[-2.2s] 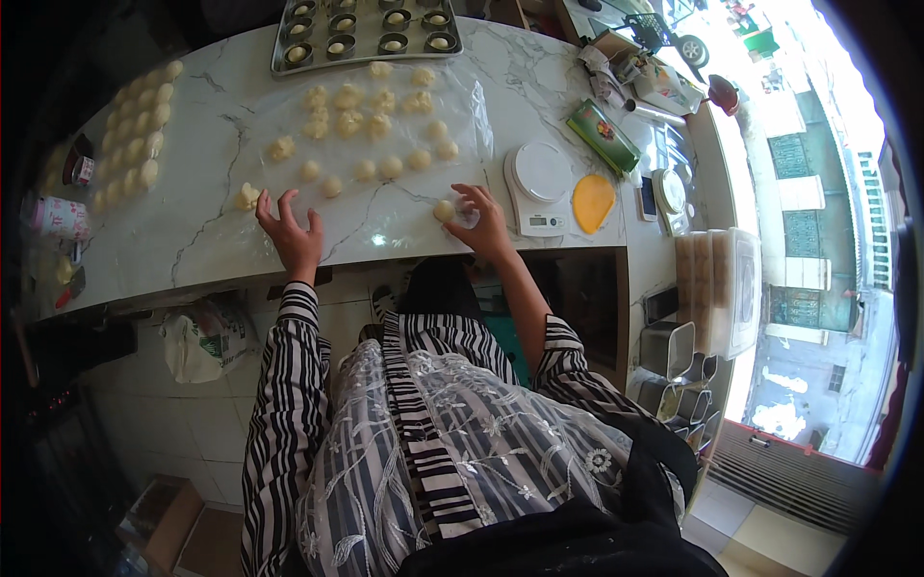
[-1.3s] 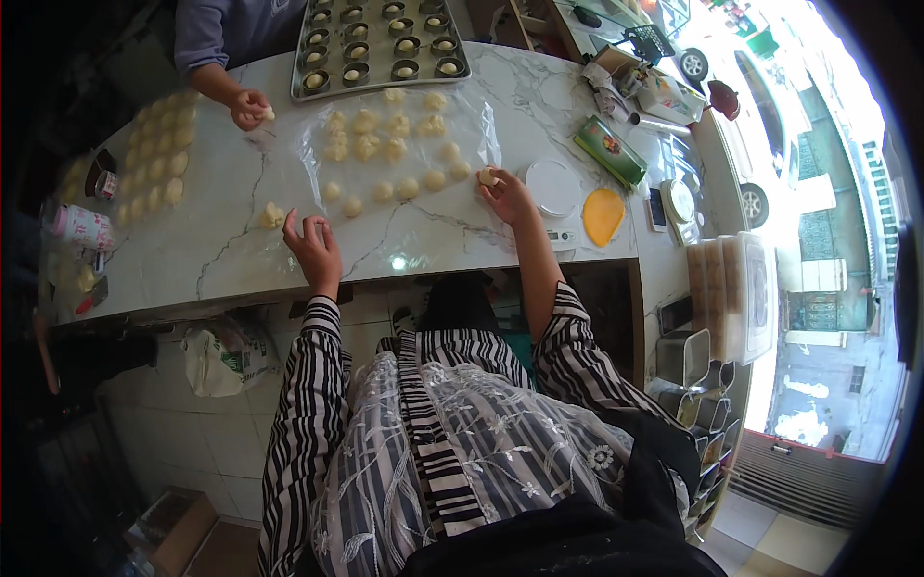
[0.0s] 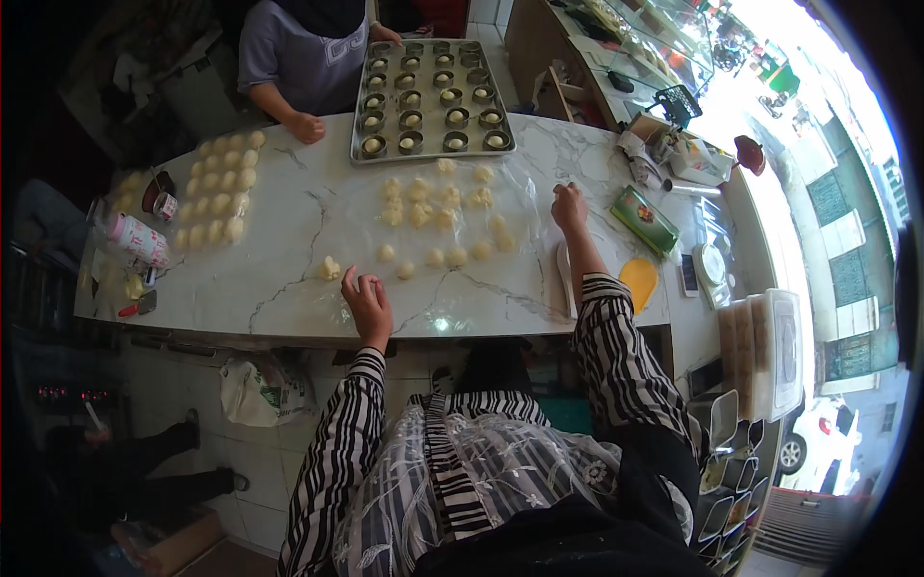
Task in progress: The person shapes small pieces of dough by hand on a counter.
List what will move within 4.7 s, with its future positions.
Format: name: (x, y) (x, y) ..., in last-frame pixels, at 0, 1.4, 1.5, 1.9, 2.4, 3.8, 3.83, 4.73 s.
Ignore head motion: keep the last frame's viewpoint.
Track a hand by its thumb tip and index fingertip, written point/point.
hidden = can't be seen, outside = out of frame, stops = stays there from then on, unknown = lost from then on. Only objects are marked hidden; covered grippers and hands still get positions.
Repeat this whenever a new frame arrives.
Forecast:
small smooth dough ball: hidden (489, 290) (490, 289) hidden hidden (502, 307) (510, 302) (503, 297)
right hand: (549, 193)/(547, 185) (491, 291)/(500, 261) (487, 288)/(496, 253) (490, 273)/(494, 253) (493, 288)/(491, 278) (497, 289)/(495, 283) (506, 289)/(504, 282) (498, 288)/(502, 280)

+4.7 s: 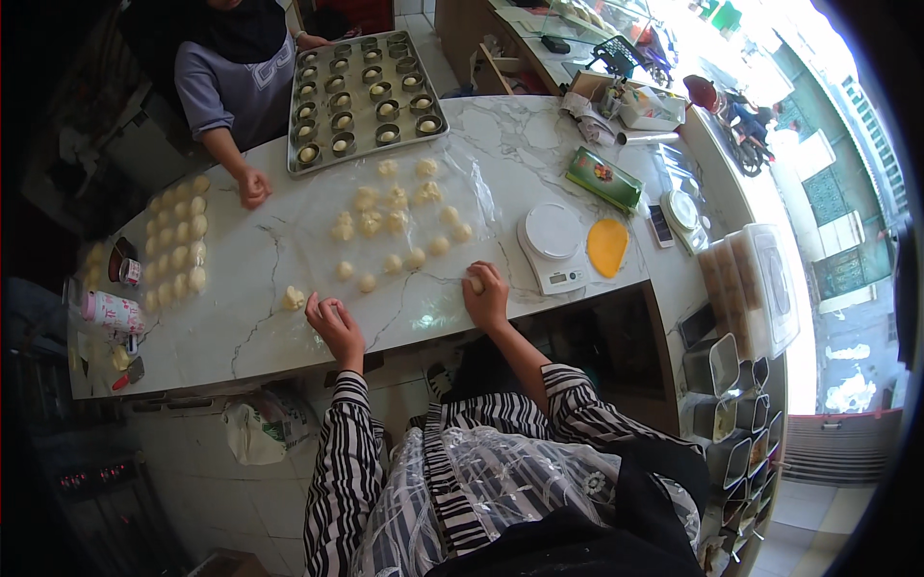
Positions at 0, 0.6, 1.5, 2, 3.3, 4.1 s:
small smooth dough ball: (475, 284) (463, 280) (406, 305) (354, 250) (353, 261) (353, 261)
left hand: (337, 300)/(334, 298) (335, 294)/(331, 292) (334, 275)/(329, 274) (327, 275)/(301, 270) (305, 320)/(292, 319) (276, 325)/(281, 326)
right hand: (468, 276)/(470, 267) (475, 291)/(474, 254) (418, 303)/(410, 287) (370, 252)/(360, 239) (279, 301)/(275, 280) (324, 318)/(316, 309)

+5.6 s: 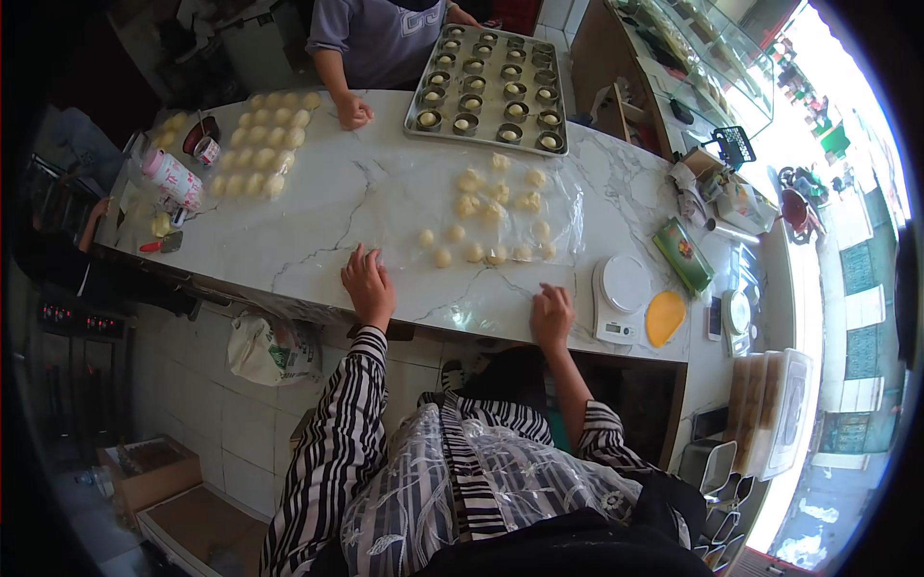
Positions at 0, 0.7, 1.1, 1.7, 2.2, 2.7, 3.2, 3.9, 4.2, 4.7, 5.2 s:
small pale dough piece: hidden (528, 315) (532, 316) (536, 317) hidden hidden hidden (521, 298) (509, 305) (508, 309) (507, 313)
right hand: (530, 293)/(530, 282) (521, 304)/(529, 286) (543, 290)/(552, 276) (526, 310)/(534, 297) (552, 287)/(556, 278) (523, 282)/(523, 274) (525, 307)/(528, 299) (512, 297)/(519, 292) (501, 289)/(526, 268) (504, 280)/(510, 258) (499, 307)/(503, 286)

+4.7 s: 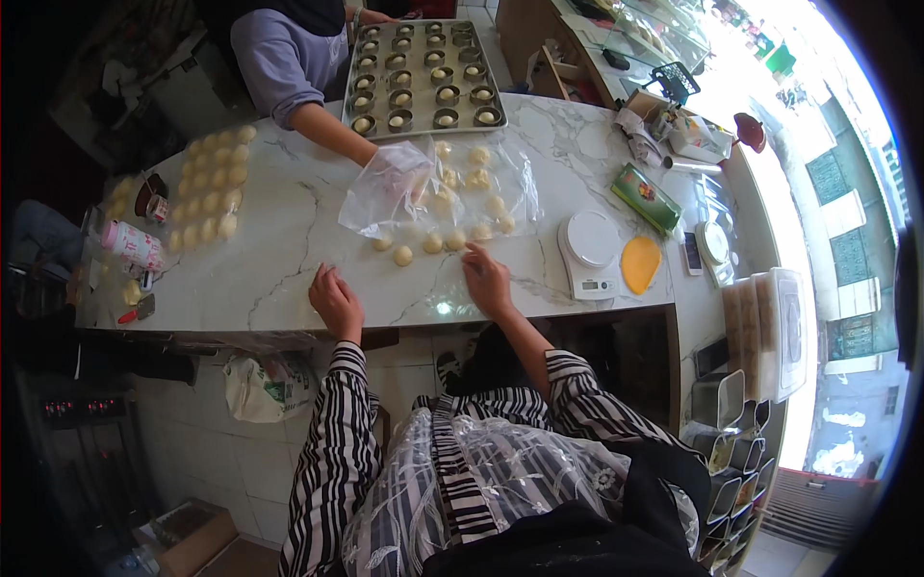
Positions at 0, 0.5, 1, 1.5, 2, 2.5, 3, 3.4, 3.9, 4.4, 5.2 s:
small pale dough piece: (477, 294) (477, 299) (480, 271) (478, 303) (503, 276) (478, 283) (482, 285) (489, 287) (494, 287) (479, 293) (519, 272)
right hand: (467, 267)/(468, 243) (468, 295)/(467, 272) (463, 269)/(470, 237) (467, 295)/(474, 260) (488, 262)/(511, 230) (467, 272)/(485, 237) (467, 280)/(488, 239) (492, 301)/(478, 267) (478, 281)/(505, 245) (469, 280)/(470, 254) (503, 260)/(511, 236)

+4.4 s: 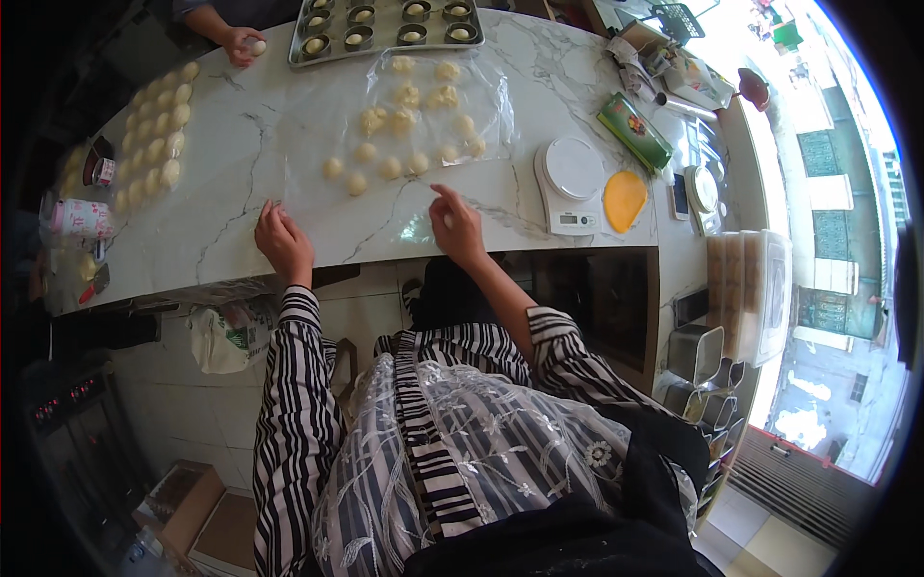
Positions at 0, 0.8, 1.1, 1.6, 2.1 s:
small pale dough piece: (448, 221) (494, 199) (485, 210) (474, 191) (464, 204)
right hand: (437, 206)/(439, 178) (476, 185)/(487, 159) (472, 197)/(484, 169) (467, 180)/(482, 153) (457, 193)/(468, 165)

